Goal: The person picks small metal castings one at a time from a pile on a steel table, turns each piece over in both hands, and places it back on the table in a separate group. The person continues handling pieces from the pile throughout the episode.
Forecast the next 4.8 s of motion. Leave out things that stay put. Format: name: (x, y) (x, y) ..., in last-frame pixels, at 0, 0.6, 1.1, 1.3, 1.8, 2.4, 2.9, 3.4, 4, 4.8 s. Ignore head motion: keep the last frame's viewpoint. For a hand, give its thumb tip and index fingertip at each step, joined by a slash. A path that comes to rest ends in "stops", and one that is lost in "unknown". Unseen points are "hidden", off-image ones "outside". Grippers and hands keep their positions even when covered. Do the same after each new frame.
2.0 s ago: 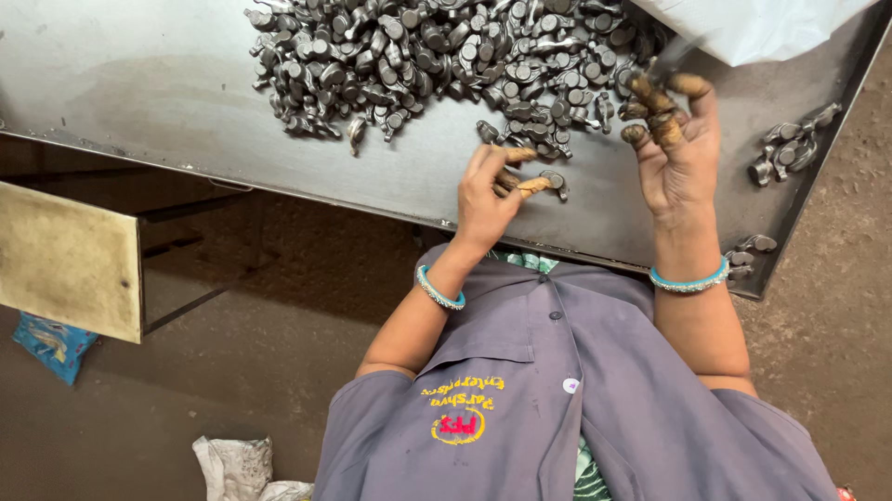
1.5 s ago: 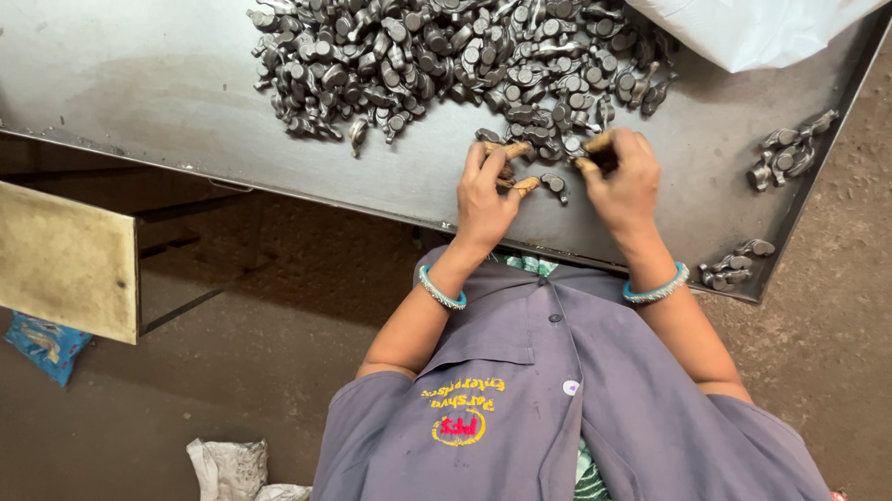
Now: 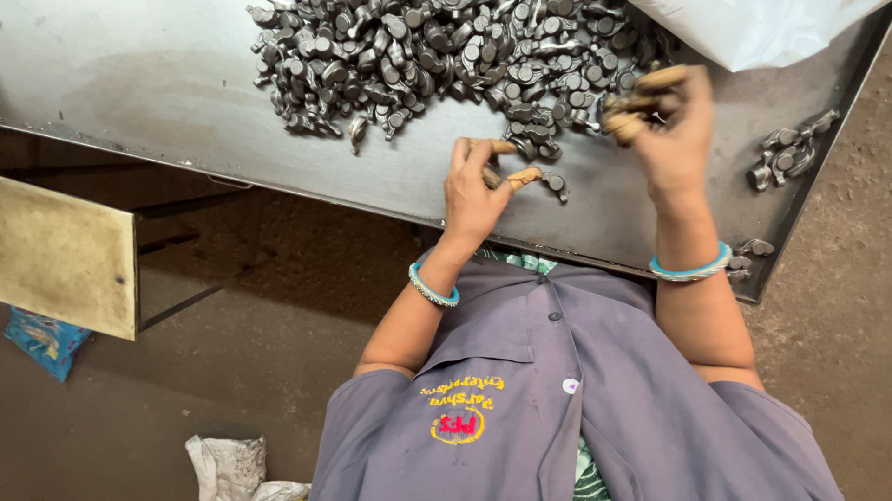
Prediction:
small metal casting: (555, 185) (555, 185) (555, 185) (555, 185) (555, 185) (555, 185) (568, 179) (585, 184) hidden hidden
small metal casting: (620, 109) (698, 224) (726, 242) (726, 242) (726, 242) hidden hidden hidden hidden hidden
small metal casting: (603, 112) (603, 112) (604, 124) (598, 133) (624, 169) (617, 159) hidden hidden hidden hidden
small metal casting: (492, 170) hidden hidden hidden hidden (496, 170) (512, 171) (549, 193) (494, 169) hidden
small metal casting: hidden hidden hidden hidden hidden hidden hidden hidden (574, 146) (665, 63)
left hand: (518, 176)/(507, 149) (522, 186)/(498, 112) (528, 190)/(501, 127) (536, 188)/(500, 133) (543, 181)/(511, 131) (530, 175)/(498, 131) (533, 179)/(522, 138) (560, 192)/(561, 174) (522, 169)/(509, 144) (538, 176)/(518, 135)
right hand: (609, 121)/(639, 95) (722, 233)/(731, 220) (606, 143)/(599, 99) (601, 149)/(611, 116) (634, 182)/(641, 156) (624, 169)/(631, 133) (562, 168)/(584, 148) (599, 171)/(595, 168) (559, 159)/(578, 131) (648, 114)/(667, 86)

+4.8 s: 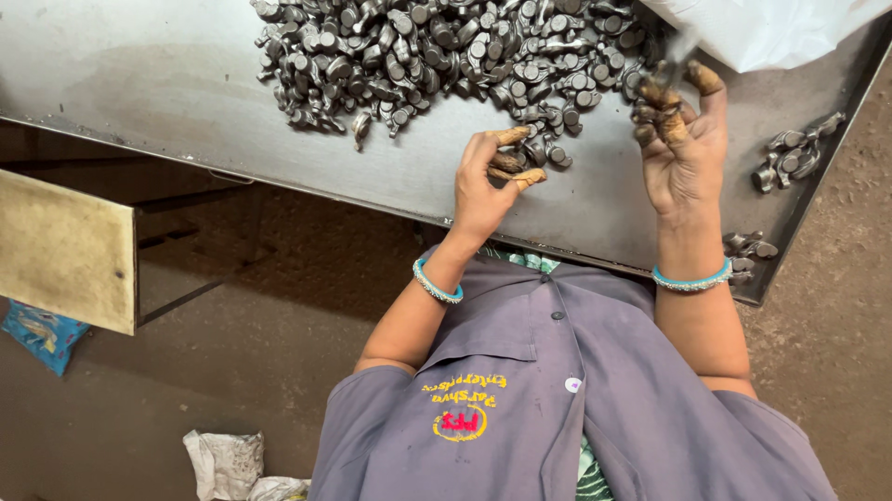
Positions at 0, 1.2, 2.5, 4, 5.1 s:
left hand: (541, 175)/(522, 133) (528, 151)/(502, 116) (520, 177)/(508, 137) (518, 188)/(525, 140) (524, 167)/(553, 128)
right hand: (654, 114)/(674, 86) (690, 102)/(706, 79) (636, 143)/(656, 105) (550, 184)/(567, 148) (589, 134)/(592, 89)

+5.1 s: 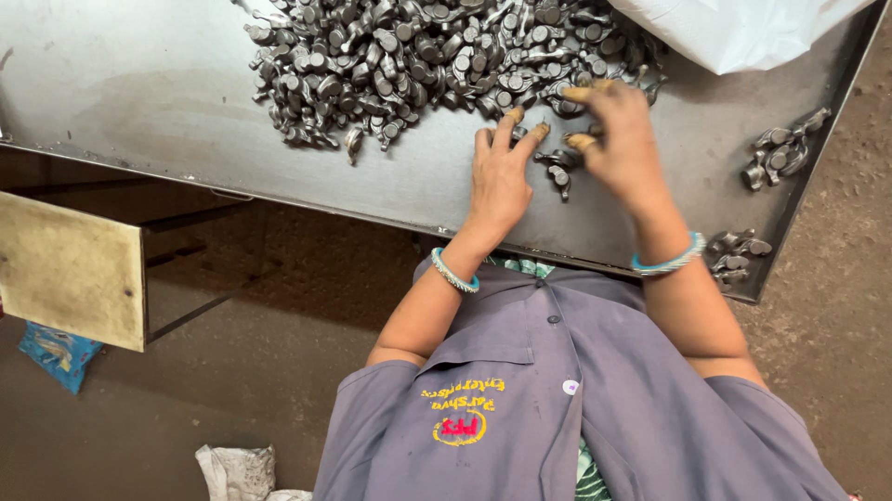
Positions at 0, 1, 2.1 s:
left hand: (515, 174)/(541, 135) (542, 165)/(546, 168) (521, 177)/(520, 170)
right hand: (577, 140)/(577, 96) (587, 179)/(580, 163) (574, 184)/(582, 160)

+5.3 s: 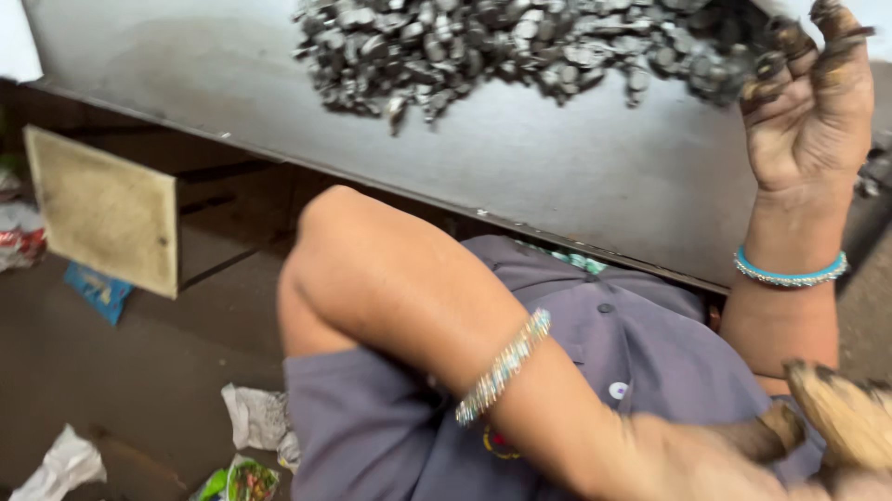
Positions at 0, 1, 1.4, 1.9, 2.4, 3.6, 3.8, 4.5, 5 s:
bunch of metal castings: hidden (434, 111) (574, 149) (593, 142) (593, 142) hidden hidden hidden hidden
small metal casting: hidden hidden hidden hidden (487, 84) (600, 152) (666, 190) hidden hidden
small metal casting: hidden hidden hidden (710, 159) (710, 159) (710, 159) (710, 159) (691, 158) (661, 182)
left hand: (865, 468)/outside (440, 157)/(403, 72) (556, 197)/(532, 105) (529, 95)/(514, 58) (526, 80)/(514, 66) (580, 154)/(591, 135) (570, 176)/(583, 153) (546, 200)/(530, 160) (568, 150)/(567, 119)
right hand: (800, 57)/(797, 36) (465, 129)/(428, 83) (598, 186)/(571, 120) (649, 256)/(668, 218) (633, 234)/(674, 173) (602, 165)/(622, 141) (655, 200)/(681, 191) (676, 166)/(700, 147) (675, 191)/(702, 167)

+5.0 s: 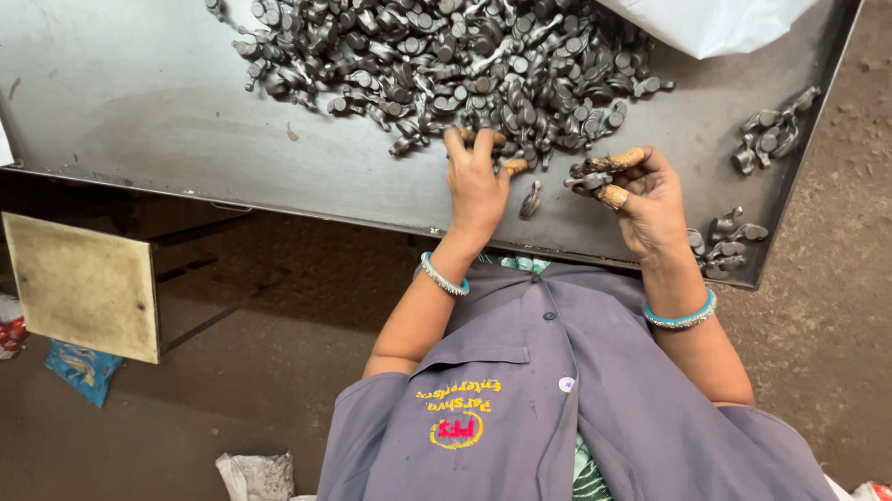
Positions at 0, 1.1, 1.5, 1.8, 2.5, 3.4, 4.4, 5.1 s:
small metal casting: (531, 200) (561, 208) hidden hidden hidden hidden hidden hidden
small metal casting: hidden hidden (523, 201) (531, 202) (593, 197) hidden hidden hidden
left hand: (506, 165)/(498, 137) (528, 182)/(533, 183) (492, 167)/(490, 151) (500, 182)/(497, 155) (539, 203)/(538, 189) (509, 172)/(511, 150) (542, 191)/(549, 193) (515, 183)/(516, 181)
right hand: (605, 187)/(624, 163) (577, 203)/(584, 193) (528, 215)/(528, 180) (523, 214)/(531, 190) (615, 193)/(612, 171) (608, 188)/(597, 177) (572, 208)/(570, 173) (579, 214)/(571, 186)

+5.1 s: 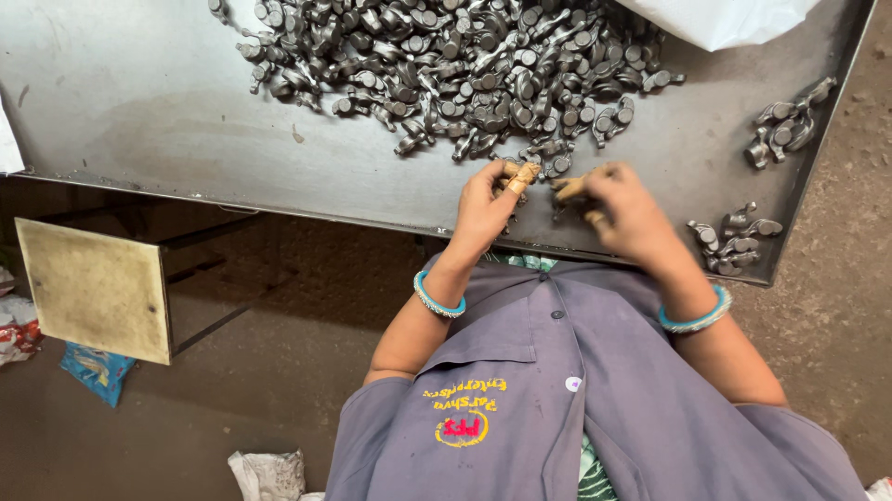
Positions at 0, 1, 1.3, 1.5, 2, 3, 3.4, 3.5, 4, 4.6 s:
small metal casting: hidden (604, 180) (627, 140) hidden hidden hidden hidden hidden hidden hidden
small metal casting: hidden (557, 167) (557, 167) (564, 165) (598, 178) hidden hidden hidden hidden hidden
small metal casting: hidden hidden hidden hidden hidden (565, 179) (577, 190) (574, 199) hidden hidden
small metal casting: hidden hidden hidden hidden hidden hidden (584, 156) (584, 156) (585, 162) (613, 176)
left hand: (522, 181)/(523, 179) (530, 172)/(518, 136) (523, 173)/(515, 144) (523, 173)/(517, 145) (528, 173)/(527, 146) (550, 186)/(562, 183) (556, 191)/(568, 194) (558, 196)/(563, 197) (529, 184)/(521, 147) (514, 183)/(499, 146)
right hand: (587, 212)/(579, 183) (619, 173)/(600, 169) (630, 160)/(623, 137) (564, 182)/(574, 148) (593, 190)/(616, 166) (592, 188)/(587, 146) (584, 203)/(583, 176) (585, 202)/(589, 185) (575, 180)/(586, 148) (635, 178)/(614, 165)

